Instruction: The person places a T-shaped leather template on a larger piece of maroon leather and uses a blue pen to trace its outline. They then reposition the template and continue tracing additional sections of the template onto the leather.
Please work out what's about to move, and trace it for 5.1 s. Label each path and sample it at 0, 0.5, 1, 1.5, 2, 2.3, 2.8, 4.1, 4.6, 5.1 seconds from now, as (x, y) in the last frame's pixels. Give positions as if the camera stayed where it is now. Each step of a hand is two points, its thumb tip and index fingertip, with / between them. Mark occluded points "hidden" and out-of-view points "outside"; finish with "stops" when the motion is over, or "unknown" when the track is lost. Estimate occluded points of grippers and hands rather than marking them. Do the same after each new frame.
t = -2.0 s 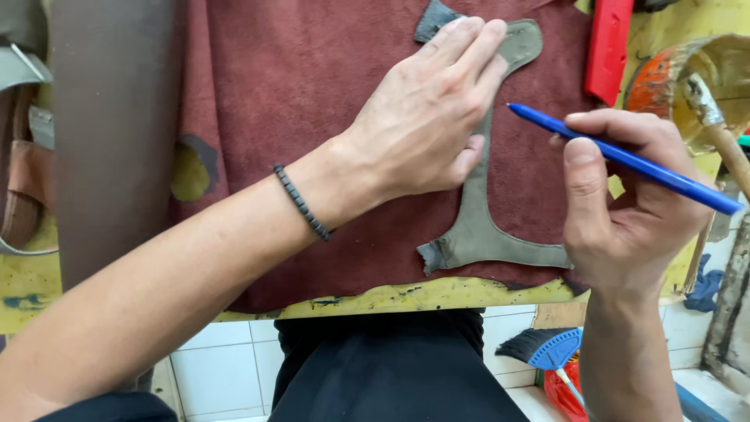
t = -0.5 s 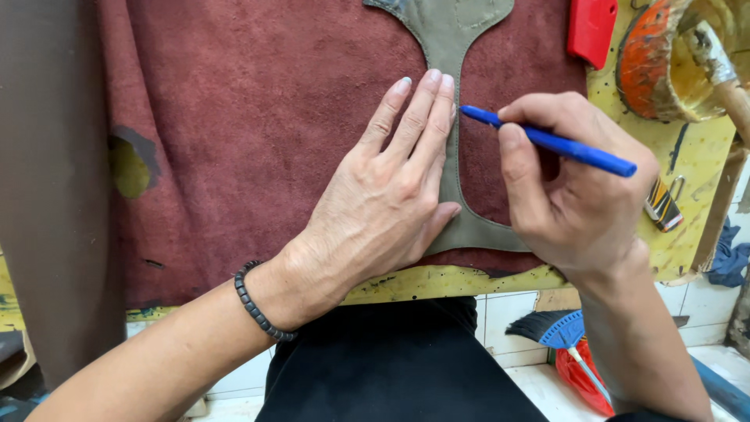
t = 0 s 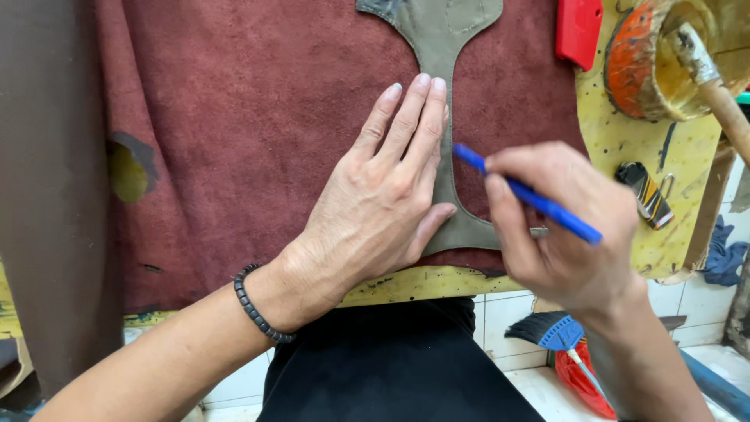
blue pen: (527, 193) (538, 148) (624, 140) (502, 114) (472, 167) (475, 185) (470, 187) (474, 151) (461, 233) (452, 254)
left hand: (457, 209)/(445, 103) (453, 206)/(450, 98) (456, 206)/(449, 106) (459, 211)/(457, 163) (501, 215)/(461, 149) (459, 213)/(459, 157) (525, 229)/(460, 158) (458, 249)/(450, 196) (459, 268)/(452, 206) (459, 276)/(455, 212)
right hand: (496, 173)/(488, 172) (498, 129)/(494, 132) (578, 122)/(574, 105) (468, 104)/(464, 101) (442, 149)/(438, 158) (443, 173)/(440, 178) (437, 178)/(438, 185) (441, 140)/(442, 143) (430, 219)/(434, 219) (422, 241)/(425, 234)

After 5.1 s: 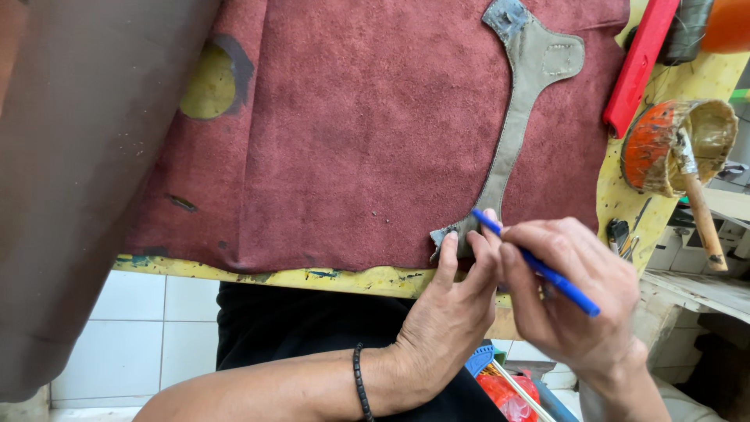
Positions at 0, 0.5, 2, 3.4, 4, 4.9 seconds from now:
blue pen: (536, 263) (531, 269) (603, 241) (613, 291) (624, 306) (644, 307)
left hand: (484, 289)/(495, 230) (481, 282)/(496, 228) (464, 243)/(508, 203) (543, 268)/(545, 260) (524, 286)/(548, 268) (504, 277)/(569, 274)
right hand: (507, 245)/(507, 240) (505, 252)/(497, 253) (587, 226)/(585, 217) (598, 271)/(586, 266) (609, 287)/(600, 282) (622, 290)/(616, 282)

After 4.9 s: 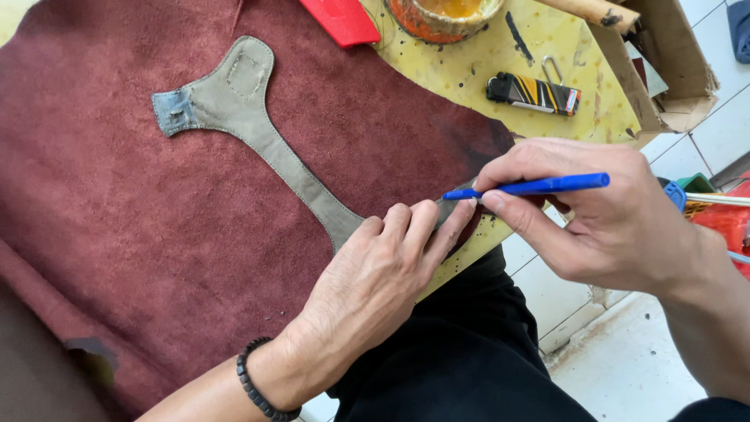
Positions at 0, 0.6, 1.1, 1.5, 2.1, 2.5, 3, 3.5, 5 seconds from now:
blue pen: (526, 188) (525, 200) (544, 191) (566, 175) (565, 181) (586, 175) (594, 175) (597, 187) (576, 227)
left hand: (417, 252)/(468, 193) (426, 246)/(470, 198) (435, 244)/(469, 203) (437, 250)/(478, 214) (441, 249)/(492, 207) (427, 250)/(483, 204) (421, 252)/(491, 199) (420, 253)/(491, 200) (420, 216)/(469, 205)
right hand: (482, 197)/(477, 187) (484, 201)/(479, 191) (501, 189)/(500, 182) (522, 173)/(520, 168) (522, 176)/(518, 175) (542, 166)/(536, 169) (550, 167)/(546, 167) (554, 173)/(551, 178) (534, 208)/(537, 207)

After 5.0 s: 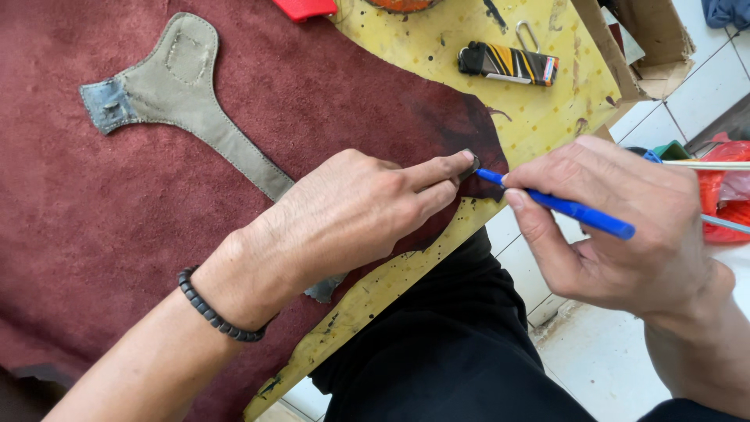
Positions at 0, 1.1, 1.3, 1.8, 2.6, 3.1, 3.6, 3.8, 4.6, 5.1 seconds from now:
blue pen: (554, 203) (516, 234) (514, 234) (500, 241) (554, 196) (579, 171) (583, 154) (577, 147) (563, 153) (615, 181)
left hand: (393, 202)/(444, 187) (412, 202)/(459, 179) (405, 220)/(465, 175) (387, 226)/(467, 175) (387, 227)/(459, 177) (402, 239)/(459, 189) (408, 231)/(460, 193) (409, 235)/(461, 186) (439, 219)/(470, 174) (391, 232)/(459, 191)
right hand: (509, 185)/(513, 184) (470, 218)/(474, 218) (467, 220)/(472, 221) (452, 226)/(457, 228) (501, 186)/(504, 185) (531, 158)/(532, 166) (532, 142)/(534, 149) (525, 134)/(526, 143) (511, 143)/(510, 148) (556, 166)/(550, 158)

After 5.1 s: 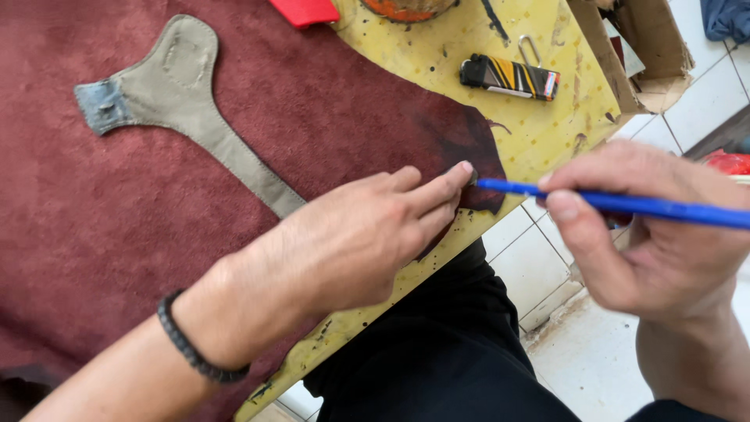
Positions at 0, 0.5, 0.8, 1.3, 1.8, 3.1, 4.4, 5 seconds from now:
blue pen: (615, 203) (531, 247) (539, 245) (465, 275) (446, 288) (379, 329) (365, 354) (368, 369)
left hand: (389, 241)/(458, 202) (398, 223)/(420, 221) (386, 219)/(425, 219) (349, 240)/(420, 208) (338, 270)/(422, 201) (303, 275)/(356, 261) (328, 257)/(355, 264) (324, 255)/(329, 255)
right hand: (557, 185)/(552, 177) (481, 233)/(478, 232) (489, 231)/(488, 228) (421, 266)/(419, 259) (402, 275)/(403, 269) (342, 326)/(340, 317) (328, 349)/(331, 341) (337, 359)/(336, 339)

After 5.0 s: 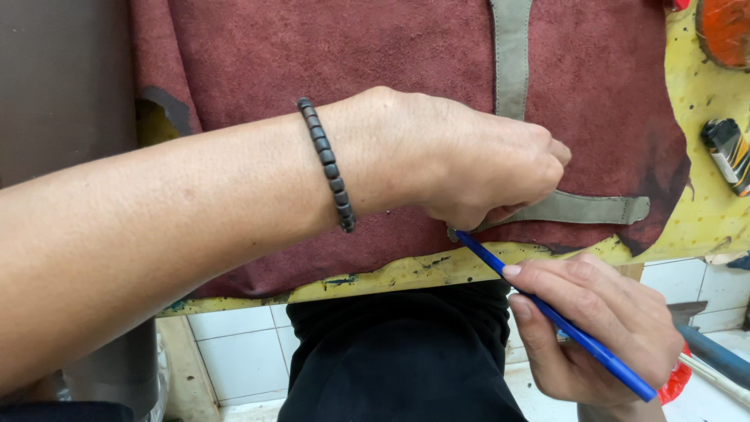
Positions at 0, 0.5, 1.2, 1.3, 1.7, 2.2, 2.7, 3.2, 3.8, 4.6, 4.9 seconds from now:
blue pen: (553, 314) (531, 313) (538, 319) (537, 319) (613, 345) (642, 244) (536, 222) (529, 211) (570, 198) (599, 164) (603, 161)
left hand: (482, 196)/(493, 199) (517, 191)/(481, 196) (509, 198)/(484, 197) (510, 199)/(489, 198) (496, 196)/(509, 211) (471, 234)/(500, 208) (511, 263)/(525, 207) (513, 266)/(514, 205) (511, 259)/(504, 202) (514, 250)/(506, 201) (515, 248)/(505, 203)
right hand: (512, 289)/(512, 272) (493, 278)/(487, 268) (499, 294)/(492, 282) (497, 292)/(492, 280) (574, 314)/(557, 300) (623, 241)/(608, 219) (483, 218)/(481, 217) (477, 203)/(475, 205) (509, 191)/(506, 195) (535, 157)/(533, 161) (540, 147)/(536, 155)

